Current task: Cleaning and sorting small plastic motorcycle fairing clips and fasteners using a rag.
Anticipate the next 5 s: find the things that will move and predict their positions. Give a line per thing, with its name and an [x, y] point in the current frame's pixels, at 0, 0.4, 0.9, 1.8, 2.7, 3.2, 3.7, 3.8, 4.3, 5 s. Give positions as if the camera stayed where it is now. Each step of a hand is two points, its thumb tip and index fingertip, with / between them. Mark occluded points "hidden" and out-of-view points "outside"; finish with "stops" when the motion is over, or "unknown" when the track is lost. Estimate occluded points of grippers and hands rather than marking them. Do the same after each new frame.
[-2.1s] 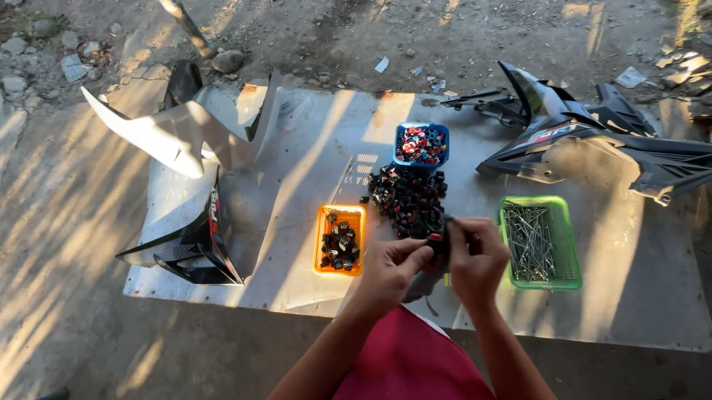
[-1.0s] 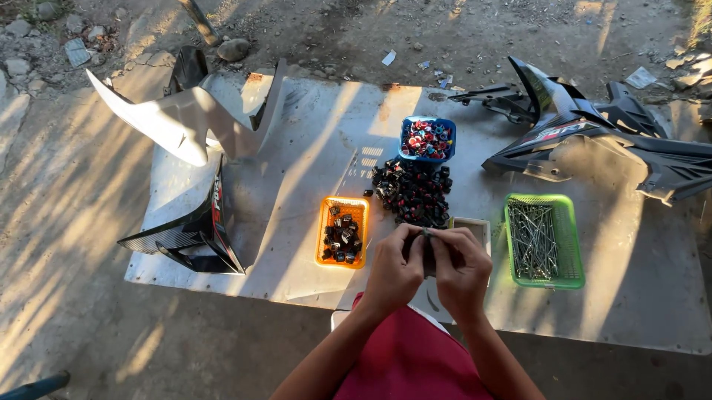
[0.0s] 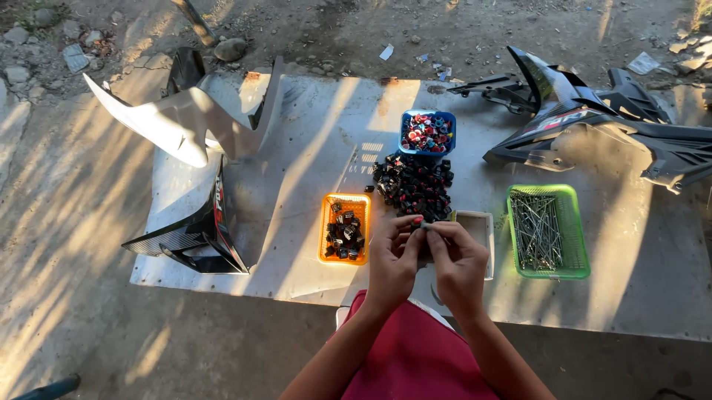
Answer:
blue-gray rag: [425, 247] [417, 251] [437, 229] [417, 238] [430, 234] [439, 248] [434, 243] [430, 239] [418, 239] [401, 245]
black plastic clip with red tip: [418, 224] [413, 226] [421, 230] [409, 218] [410, 229] [431, 226] [441, 240] [441, 240] [441, 240] hidden
left hand: [422, 232]/[422, 218] [416, 227]/[418, 222] [416, 230]/[424, 221] [411, 222]/[410, 211] [412, 220]/[412, 208] [443, 221]/[441, 214] [436, 214]/[432, 210] [412, 213]/[409, 210] [405, 225]/[401, 217] [395, 237]/[397, 220]
right hand: [432, 232]/[424, 229] [423, 233]/[421, 229] [443, 216]/[442, 212] [421, 234]/[418, 236] [441, 230]/[439, 227] [460, 240]/[457, 238] [459, 238]/[460, 237] [458, 237]/[458, 235] [437, 236]/[436, 234] [405, 246]/[404, 240]

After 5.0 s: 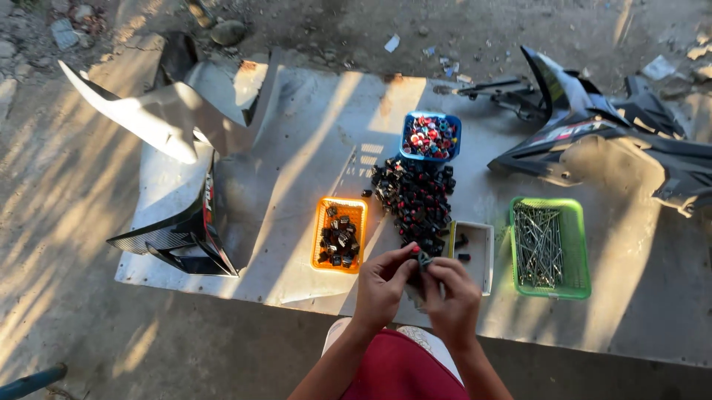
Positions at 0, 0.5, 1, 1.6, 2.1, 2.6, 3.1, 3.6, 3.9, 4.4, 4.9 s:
blue-gray rag: [419, 274] [413, 271] [429, 277] [425, 286] [412, 286] [437, 285] [429, 281] [429, 296] [433, 297] [432, 287] [436, 287]
black plastic clip with red tip: [415, 253] [418, 233] [420, 220] [430, 237] [426, 230] [445, 234] [437, 236] [437, 241] [443, 243] [440, 247] [437, 248]
left hand: [414, 266]/[416, 245] [406, 254]/[414, 237] [412, 249]/[415, 224] [429, 262]/[424, 237] [416, 250]/[413, 230] [436, 263]/[436, 240] [428, 259]/[431, 240] [436, 263]/[432, 249] [436, 262]/[431, 246] [433, 260]/[432, 252] [436, 265]/[438, 258]
right hand: [424, 276]/[423, 269] [421, 281]/[420, 271] [445, 282]/[450, 276] [432, 275]/[431, 280] [417, 281]/[414, 287] [450, 261]/[446, 260] [443, 267]/[441, 268] [447, 265]/[442, 266] [455, 266]/[452, 270] [444, 259]/[435, 254] [451, 262]/[443, 258]

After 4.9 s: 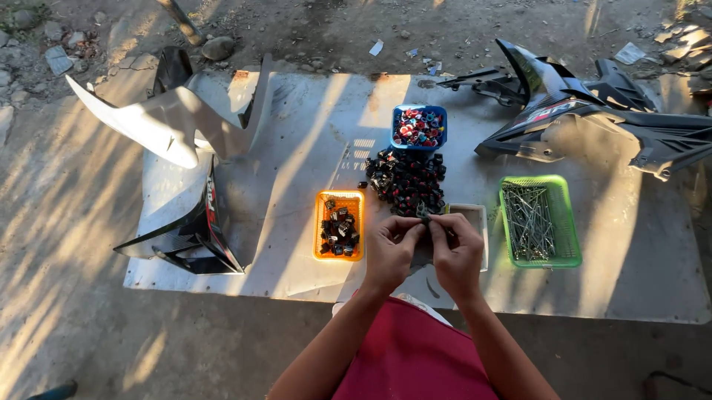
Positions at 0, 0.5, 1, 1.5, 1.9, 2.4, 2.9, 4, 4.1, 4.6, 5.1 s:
blue-gray rag: [423, 244] [421, 249] [430, 248] [409, 247] [423, 250] [426, 224] [417, 227] [424, 230] [427, 219] [422, 231] [421, 213]
black plastic clip with red tip: [424, 224] [417, 232] [423, 238] [440, 241] [447, 243] stops
black plastic clip with red tip: hidden hidden hidden hidden hidden [420, 227] [422, 238] [421, 217] [419, 212] [417, 204] [411, 208]
left hand: [421, 227]/[423, 222] [423, 224]/[415, 216] [431, 224]/[428, 218] [447, 228]/[443, 224] [400, 238]/[390, 224] [422, 230]/[421, 224] [420, 248]/[422, 236] [422, 222]/[417, 214] [420, 216]/[418, 209] [414, 205]/[411, 199] [407, 207]/[413, 209]
right hand: [434, 221]/[427, 218] [431, 240]/[426, 236] [448, 241]/[446, 237] [458, 251]/[459, 250] [450, 254]/[451, 251] [435, 234]/[436, 228] [428, 249]/[429, 241] [433, 223]/[433, 220] [425, 225]/[422, 224] [424, 218]/[425, 211] [416, 214]/[414, 212]

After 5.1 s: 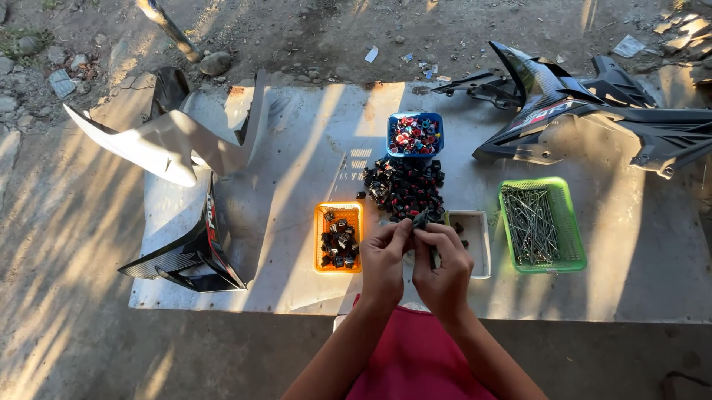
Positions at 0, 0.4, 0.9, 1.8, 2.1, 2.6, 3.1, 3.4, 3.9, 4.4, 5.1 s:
blue-gray rag: [423, 231] [409, 243] [424, 229] [418, 235] [415, 237] [427, 243] [425, 253] [423, 259] [422, 238] [424, 244] [436, 261]
black plastic clip with red tip: [413, 224] [398, 227] [415, 224] [411, 226] [407, 225] [412, 226] [423, 232] [422, 227] [414, 233] [410, 244] [443, 246]
left hand: [407, 224]/[414, 225] [392, 216]/[402, 222] [409, 223]/[412, 219] [408, 228]/[417, 228] [407, 231]/[415, 230] [408, 227]/[411, 220] [416, 234]/[416, 222] [421, 232]/[421, 220] [415, 237]/[409, 229] [420, 247]/[413, 221] [451, 222]/[450, 217]
right hand: [417, 233]/[415, 231] [408, 252]/[404, 257] [421, 230]/[418, 233] [419, 230]/[417, 224] [418, 235]/[416, 231] [439, 225]/[436, 216] [434, 232]/[428, 225] [438, 233]/[432, 229] [422, 242]/[420, 240] [439, 241]/[433, 238] [434, 241]/[431, 240]

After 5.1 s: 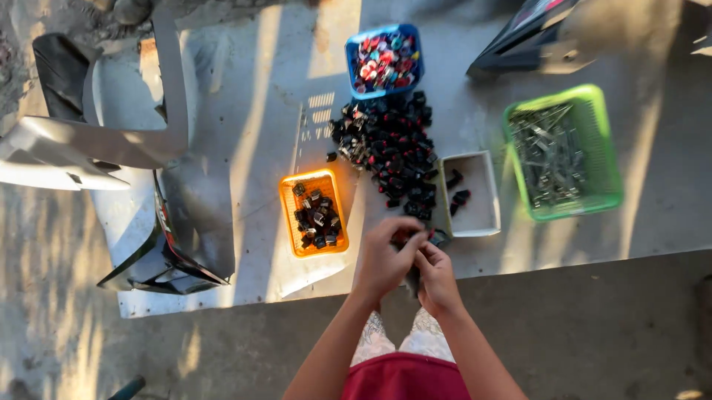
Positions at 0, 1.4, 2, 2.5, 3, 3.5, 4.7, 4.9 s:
blue-gray rag: [416, 273] [393, 245] [392, 259] [371, 327] [365, 332] [356, 325] [370, 335] [371, 349]
black plastic clip with red tip: [426, 236] [473, 189] stops
black plastic clip with red tip: hidden hidden [383, 279] [379, 327] [369, 318] [355, 318] [361, 329] [355, 347]
left hand: [424, 235]/[421, 227] [361, 197]/[356, 192] [391, 292]/[394, 279] [375, 343]/[384, 323] [363, 321]/[369, 302] [349, 319]/[357, 300] [361, 341]/[361, 324] [347, 351]/[352, 337]
right hand: [410, 247]/[406, 246] [408, 242]/[405, 240] [393, 284]/[392, 275] [387, 325]/[382, 314] [371, 328]/[360, 328] [358, 338]/[353, 334] [375, 332]/[365, 337] [379, 334]/[369, 333]

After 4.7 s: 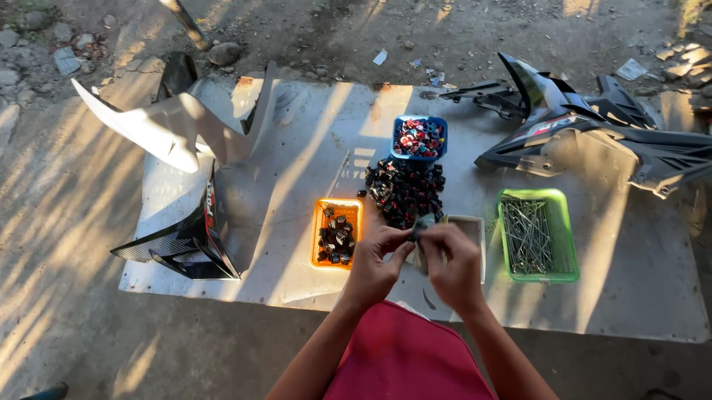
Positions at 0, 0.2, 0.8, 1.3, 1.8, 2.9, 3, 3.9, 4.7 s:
blue-gray rag: [421, 238] [417, 251] [420, 244] [409, 248] [413, 257] [427, 244] [427, 240] [410, 242] [425, 226]
black plastic clip with red tip: [414, 236] [413, 236] [423, 239] [411, 228] [417, 234] [423, 229] [418, 228] [398, 237] [431, 234]
left hand: [412, 244]/[415, 232] [406, 238]/[414, 228] [422, 248]/[422, 236] [407, 229]/[407, 217] [412, 235]/[413, 227] [421, 233]/[420, 221] [415, 233]/[415, 221] [402, 238]/[411, 231] [429, 234]/[433, 228]
right hand: [424, 238]/[418, 236] [425, 242]/[419, 238] [428, 233]/[423, 231] [414, 247]/[409, 246] [424, 240]/[421, 238] [435, 228]/[434, 222] [442, 226]/[438, 218] [411, 249]/[404, 244] [437, 227]/[433, 218]

